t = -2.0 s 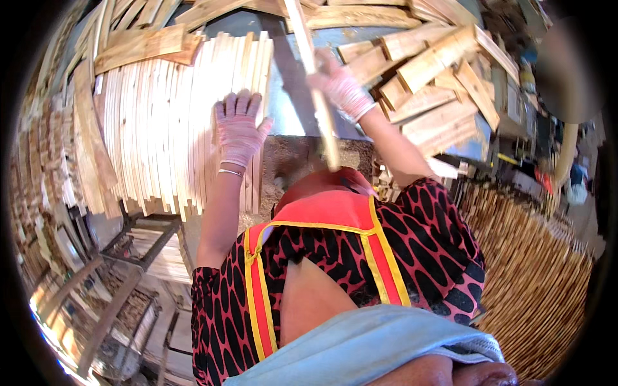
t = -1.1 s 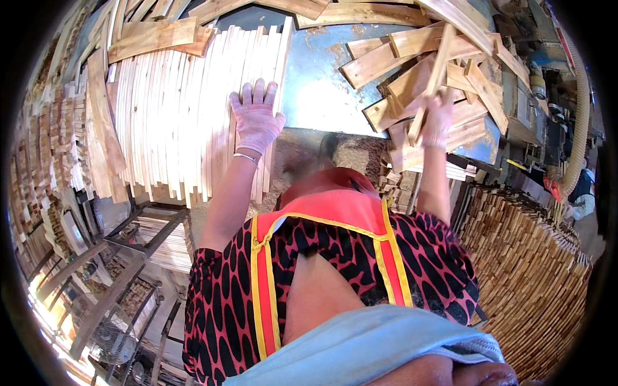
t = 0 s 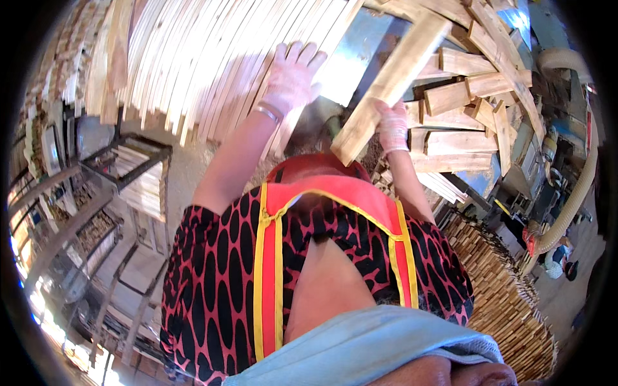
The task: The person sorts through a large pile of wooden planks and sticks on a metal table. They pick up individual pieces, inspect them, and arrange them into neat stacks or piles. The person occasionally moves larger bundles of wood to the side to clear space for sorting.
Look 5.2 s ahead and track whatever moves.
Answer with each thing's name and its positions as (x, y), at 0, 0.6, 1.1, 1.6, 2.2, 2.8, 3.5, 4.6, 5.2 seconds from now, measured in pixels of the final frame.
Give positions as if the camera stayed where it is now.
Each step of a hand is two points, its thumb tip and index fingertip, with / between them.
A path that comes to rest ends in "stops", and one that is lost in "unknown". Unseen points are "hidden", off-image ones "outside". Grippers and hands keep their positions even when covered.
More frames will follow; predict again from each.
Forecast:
long pale wooden plank: (391, 87) (325, 87) (320, 85) hidden hidden hidden hidden hidden hidden
long tan wooden plank: (504, 69) (504, 69) (504, 69) (289, 60) (334, 81) (334, 81) hidden hidden hidden
knotty wooden plank: hidden hidden hidden (402, 15) (390, 18) (394, 41) (339, 46) hidden hidden
brown wooden plank: hidden hidden hidden hidden (362, 2) (362, 2) (396, 30) (350, 95) hidden
bundle of pale wooden slats: (253, 58) (253, 58) (253, 58) (253, 58) (253, 58) (253, 58) (253, 58) (316, 84) (324, 74)
left hand: (320, 84)/(322, 55) (219, 128)/(226, 124) (231, 143)/(245, 136) (214, 150)/(194, 126) (174, 59)/(151, 48) (310, 108)/(311, 75) (319, 102)/(322, 73) (296, 161)/(297, 154) (314, 47)/(291, 45)
right hand: (372, 95)/(383, 84) (325, 70)/(337, 63) (337, 69)/(350, 54) (274, 54)/(297, 15) (357, 80)/(378, 69) (384, 52)/(409, 36) (388, 33)/(391, 31) (358, 56)/(375, 51) (347, 55)/(362, 55)

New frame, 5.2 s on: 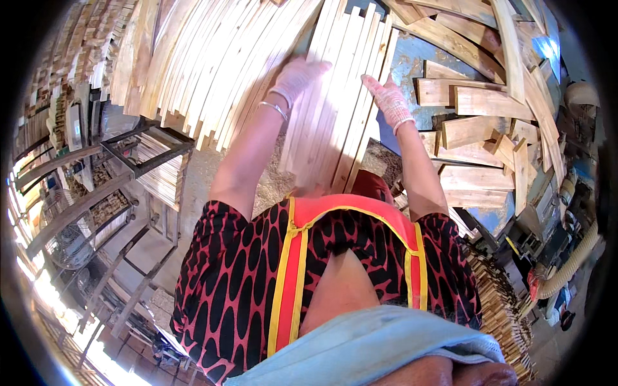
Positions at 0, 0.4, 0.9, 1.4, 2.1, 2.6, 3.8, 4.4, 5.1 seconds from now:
bundle of pale wooden slats: (338, 96) (382, 67) (339, 95) (303, 93) (319, 87) (322, 91) (302, 162) (354, 207) (369, 268)
left hand: (330, 67)/(311, 62) (349, 45)/outside (293, 102)/(294, 81) (245, 85)/(251, 66) (233, 140)/(239, 134) (263, 84)/(266, 82) (266, 118)/(277, 113) (363, 174)/(369, 166) (383, 253)/(392, 233)
right hand: (364, 78)/(383, 78) (429, 51)/(443, 35) (356, 126)/(378, 106) (341, 125)/(355, 98) (362, 110)/(381, 100) (365, 119)/(384, 111) (303, 217)/(314, 210) (329, 246)/(331, 243) (344, 292)/(343, 288)

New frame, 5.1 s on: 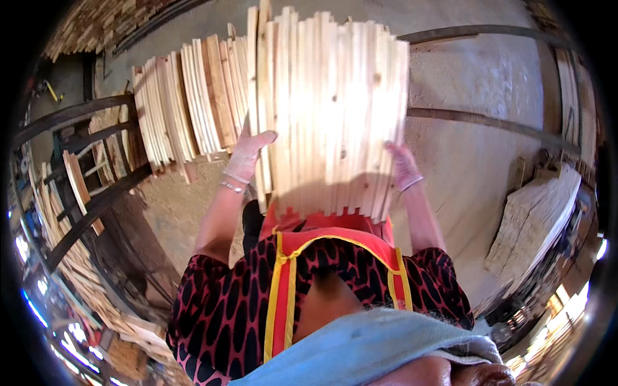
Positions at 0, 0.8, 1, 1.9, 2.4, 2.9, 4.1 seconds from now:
bundle of pale wooden slats: (326, 116) (353, 80) (353, 81) (331, 71) (331, 71) (331, 71) hidden
left hand: (272, 135)/(251, 115) (316, 82)/(294, 73) (306, 75)/(290, 64) (305, 119)/(290, 105) (260, 248)/(252, 243) (229, 274)/(231, 269) (130, 326)/(132, 326)
right hand: (384, 143)/(383, 135) (384, 85)/(395, 74) (379, 82)/(389, 74) (374, 145)/(381, 130) (363, 159)/(363, 157) (162, 197)/(159, 175) (101, 303)/(99, 291)

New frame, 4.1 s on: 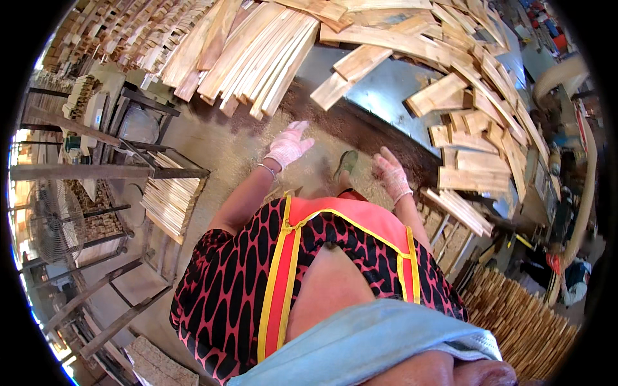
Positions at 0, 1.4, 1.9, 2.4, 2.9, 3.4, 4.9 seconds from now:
wide tan wooden plank: (386, 41) (412, 48) (316, 26) (308, 43) (309, 26) (309, 26) hidden
flat tan wooden plank: hidden (370, 4) (370, 4) (373, 4) (393, 20) (334, 81) hidden
thick wooden plank: hidden hidden hidden hidden hidden (374, 100) (348, 74)
left hand: (310, 141)/(302, 121) (288, 76)/(291, 63) (312, 84)/(303, 61) (296, 107)/(284, 79) (299, 89)/(292, 69) (302, 78)/(300, 58) (319, 121)/(312, 105)
right hand: (379, 157)/(383, 150) (405, 79)/(414, 75) (317, 73)/(324, 67) (352, 10)/(351, 13) (397, 35)/(394, 39) (334, 111)/(332, 111) (330, 74)/(349, 72)

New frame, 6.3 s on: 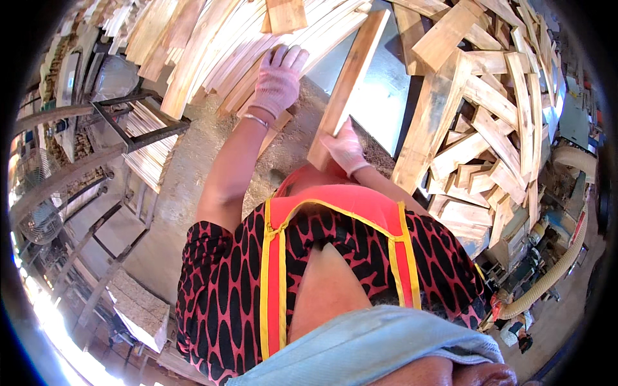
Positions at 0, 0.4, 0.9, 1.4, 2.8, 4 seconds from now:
brown plank with pale edge: (349, 89) (339, 65) hidden hidden hidden hidden
short pale wooden plank: (273, 130) (273, 133) (273, 135) (287, 137) hidden hidden
long golden wooden plank: hidden hidden hidden hidden (407, 113) outside
left hand: (298, 76)/(304, 52) (238, 139)/(231, 126) (251, 161)/(244, 154) (267, 167)/(266, 167) (324, 85)/(332, 53) (301, 38)/(297, 3)
right hand: (322, 123)/(341, 104) (331, 40)/(359, 43) (406, 44)/(416, 20) (404, 27)/(415, 26) (427, 117)/(436, 90) (402, 95)/(426, 101)

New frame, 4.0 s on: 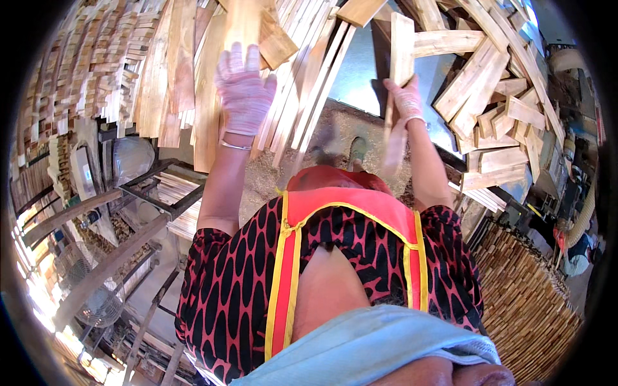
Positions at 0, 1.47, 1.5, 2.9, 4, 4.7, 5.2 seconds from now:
long golden wooden plank: (243, 29) (231, 42) stops
pale wooden slat: (399, 87) (422, 135) (424, 113) (345, 78) (345, 78) hidden hidden
long knotty wooden plank: hidden (437, 37) (437, 37) (370, 48) (422, 84) (349, 55) (349, 55)
light brown wooden board: hidden (383, 21) (383, 21) (383, 21) (383, 21) (378, 10) (392, 33)
left hand: (281, 78)/(263, 54) (324, 106)/(307, 77) (324, 105)/(306, 76) (330, 100)/(317, 75) (329, 86)/(324, 60) (338, 95)/(331, 64) (338, 89)/(337, 62)
right hand: (385, 81)/(408, 75) (407, 83)/(424, 61) (411, 92)/(431, 72) (331, 100)/(343, 80) (416, 92)/(416, 79) (375, 24)/(373, 12) (414, 79)/(417, 57)

